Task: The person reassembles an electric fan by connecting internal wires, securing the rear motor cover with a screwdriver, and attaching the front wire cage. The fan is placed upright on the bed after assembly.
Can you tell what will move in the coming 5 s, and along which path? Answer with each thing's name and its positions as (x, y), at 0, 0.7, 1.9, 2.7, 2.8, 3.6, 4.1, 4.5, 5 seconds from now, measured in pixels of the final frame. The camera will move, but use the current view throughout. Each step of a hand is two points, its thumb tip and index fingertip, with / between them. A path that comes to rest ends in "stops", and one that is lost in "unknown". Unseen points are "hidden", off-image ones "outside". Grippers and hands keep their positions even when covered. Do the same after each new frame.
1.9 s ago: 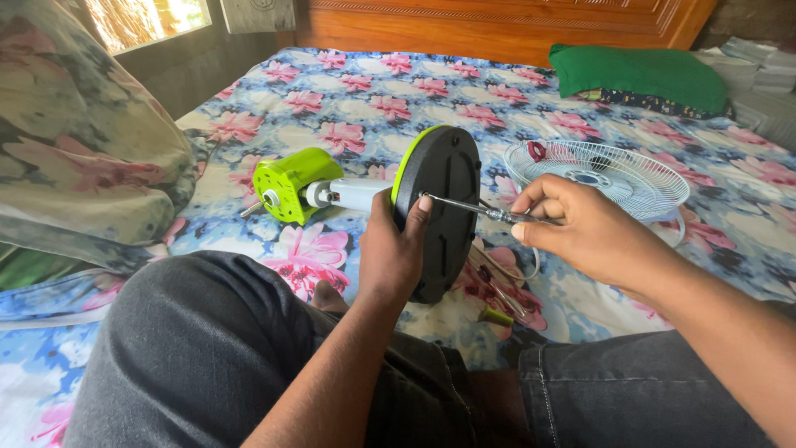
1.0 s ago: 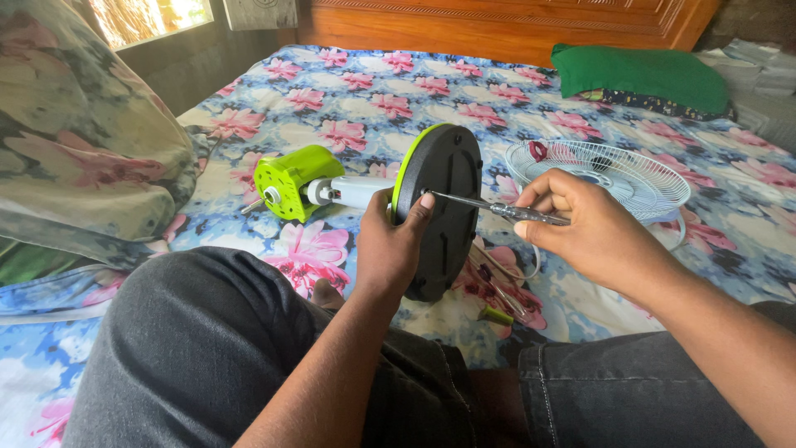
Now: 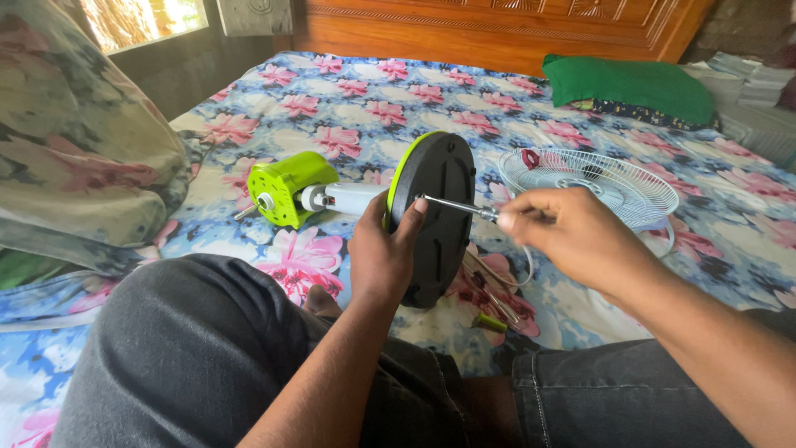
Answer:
green and white fan body with round black base: (430, 218) (430, 219) (429, 218) (426, 216) (430, 217) (436, 207) (439, 209) (417, 178) (390, 145)
slim screwdriver with clear handle: (489, 214) (488, 216) (487, 217) (491, 214) (502, 203) (435, 158) (441, 162) (484, 104) (492, 105)
small metal screw: (419, 197) (421, 199) (419, 198) (414, 196) (417, 196) hidden hidden (462, 118) (449, 132)
left hand: (423, 202)/(396, 194) (421, 203)/(394, 192) (422, 212)/(394, 199) (417, 203)/(394, 197) (421, 201)/(394, 194) (426, 193)/(382, 172) (436, 197)/(393, 180) (387, 140)/(354, 157) (341, 66)/(312, 104)
right hand: (499, 222)/(509, 226) (504, 209)/(505, 234) (492, 221)/(492, 221) (503, 209)/(495, 230) (491, 208)/(495, 221) (429, 168)/(439, 164) (430, 173)/(442, 169) (466, 122)/(471, 138) (469, 120)/(474, 135)

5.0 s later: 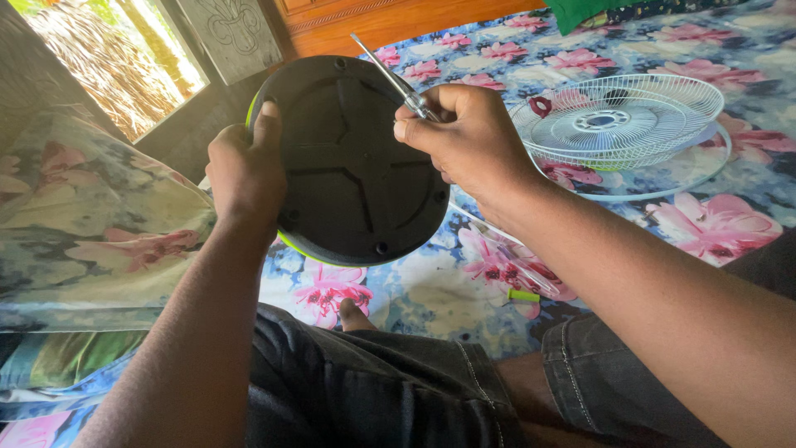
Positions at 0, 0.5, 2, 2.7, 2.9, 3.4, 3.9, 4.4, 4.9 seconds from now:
green and white fan body with round black base: (351, 162) (398, 202) (417, 220) (418, 220) (418, 220) (415, 223) stops
slim screwdriver with clear handle: (414, 101) (406, 133) (418, 177) (428, 172) (427, 174) (431, 179) (464, 218) (461, 221) (455, 210)
small metal screw: (383, 140) (379, 155) (396, 198) (399, 199) (396, 200) (393, 205) (393, 204) (390, 209) (388, 211)
left hand: (273, 108)/(266, 149) (363, 181)/(327, 186) (407, 215)/(369, 217) (408, 213)/(372, 217) (409, 214)/(371, 215) (398, 213)/(369, 225) (396, 211)/(367, 223) (393, 214)/(367, 224) (392, 218)/(364, 224)
right hand: (394, 125)/(408, 135) (394, 158)/(390, 157) (407, 196)/(413, 205) (410, 204)/(413, 201) (404, 202)/(411, 204) (415, 203)/(416, 204) (475, 228)/(482, 242) (465, 236)/(455, 216) (462, 219)/(474, 218)

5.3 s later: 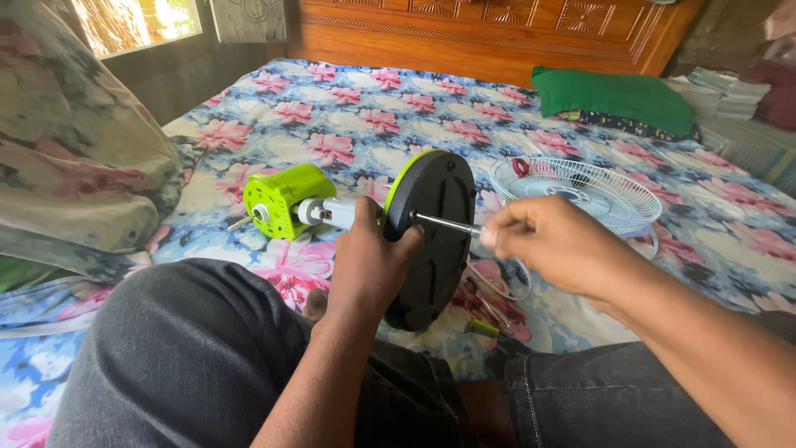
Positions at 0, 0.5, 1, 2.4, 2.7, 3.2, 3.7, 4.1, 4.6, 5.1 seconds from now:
slim screwdriver with clear handle: (476, 230) (476, 232) (476, 236) (464, 234) (467, 233) (471, 242) (470, 248) (479, 250) (484, 244) (632, 274)
left hand: (418, 228)/(379, 215) (418, 234)/(381, 217) (420, 244)/(383, 223) (417, 245)/(380, 216) (416, 247)/(380, 220) (414, 252)/(379, 220) (413, 249)/(379, 219) (415, 250)/(382, 218) stops
right hand: (487, 227)/(487, 241) (484, 237)/(497, 234) (488, 246)/(491, 248) (479, 231)/(472, 238) (473, 234)/(466, 235) (465, 245)/(442, 263) (456, 230)/(439, 249) (464, 230)/(435, 246) (460, 222)/(429, 241) (587, 262)/(595, 268)

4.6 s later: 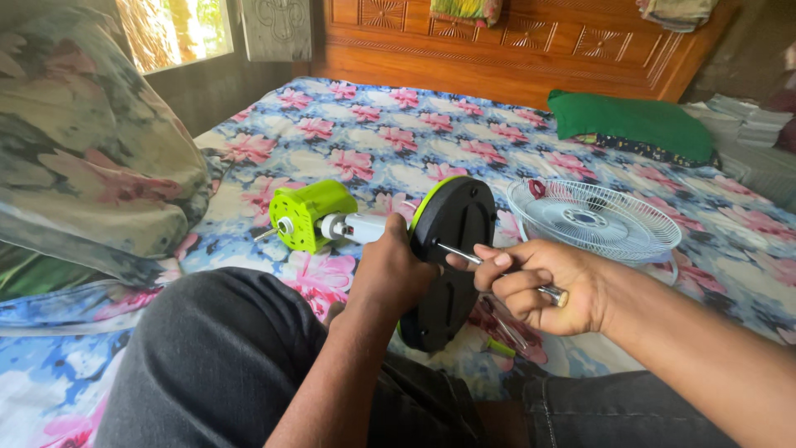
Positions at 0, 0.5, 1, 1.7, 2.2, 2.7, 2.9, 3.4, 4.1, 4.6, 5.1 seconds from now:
slim screwdriver with clear handle: (500, 270) (646, 302) (626, 296) (562, 212) (505, 218) (506, 208) (505, 215) (504, 221) (503, 217) (513, 252) (506, 241)
left hand: (435, 270)/(402, 240) (435, 268)/(398, 244) (461, 231)/(403, 212) (466, 212)/(439, 202) (456, 222)/(432, 211) (456, 222)/(429, 209) (456, 223)/(429, 210) (456, 223)/(428, 214) (459, 216)/(428, 212) stops
right hand: (477, 249)/(447, 265) (599, 290)/(608, 296) (617, 320)/(619, 314) (528, 227)/(525, 220) (465, 217)/(466, 213) (467, 216)/(469, 218) (464, 214)/(467, 215) (463, 214)/(469, 216) (466, 212)/(468, 216) (509, 253)/(490, 225) (502, 240)/(488, 225)

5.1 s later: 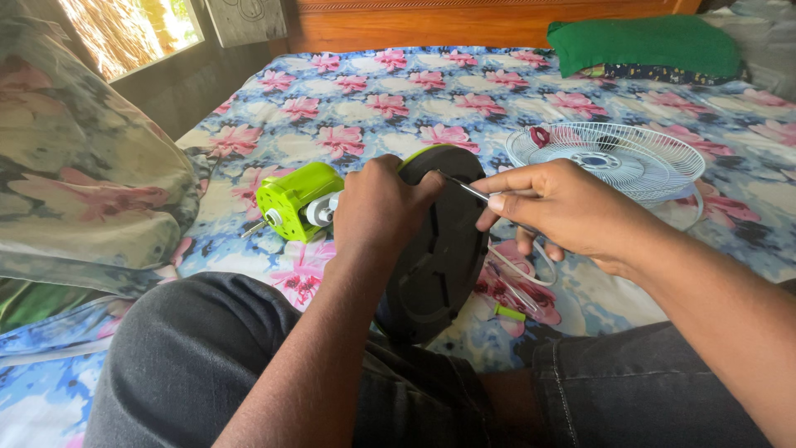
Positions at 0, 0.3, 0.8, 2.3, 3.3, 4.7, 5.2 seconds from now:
green and white fan body with round black base: (428, 244) (428, 243) (423, 252) (419, 249) stops
slim screwdriver with clear handle: (498, 203) (500, 197) (504, 187) (496, 191) (497, 199) (483, 193) (495, 196)
left hand: (440, 178)/(406, 184) (439, 178)/(406, 183) (439, 184)/(403, 187) (433, 178)/(401, 182) (431, 182)/(402, 187) (431, 183)/(405, 186) (427, 193)/(403, 187)
right hand: (491, 202)/(477, 186) (491, 206)/(487, 202) (499, 193)/(495, 187) (488, 194)/(466, 208) (478, 194)/(451, 215) (481, 190)/(469, 179) (481, 186)/(467, 210)

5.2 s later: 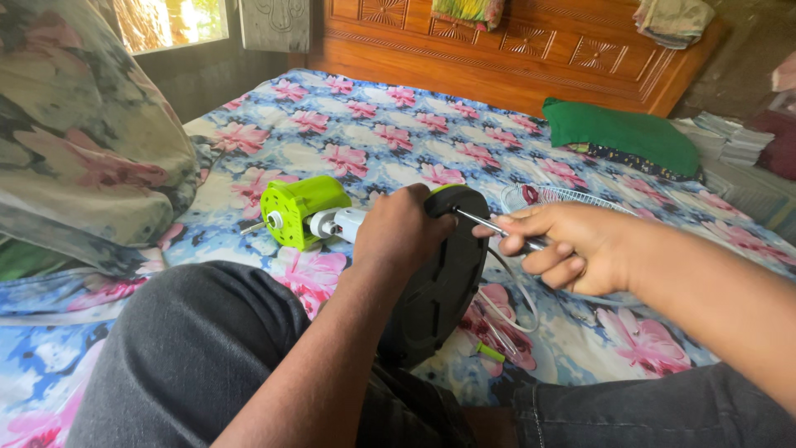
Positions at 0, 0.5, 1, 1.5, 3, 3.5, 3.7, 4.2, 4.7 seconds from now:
slim screwdriver with clear handle: (511, 236) (516, 234) (519, 239) (516, 241) (622, 305) (540, 254) (536, 240) (523, 232) (524, 232)
small metal screw: hidden hidden hidden hidden hidden (504, 256) (501, 246) (492, 220) hidden
left hand: (453, 222)/(429, 214) (454, 221)/(432, 212) (451, 225)/(428, 214) (453, 222)/(430, 215) (466, 206)/(432, 202) (513, 213)/(462, 198) (491, 222)/(467, 194) (484, 223)/(463, 197) (492, 224)/(473, 193)
right hand: (501, 225)/(482, 245) (502, 216)/(476, 236) (501, 228)/(488, 241) (499, 229)/(481, 241) (582, 281)/(587, 290) (518, 261)/(517, 256) (522, 234)/(514, 234) (502, 233)/(498, 230) (499, 219)/(504, 226)

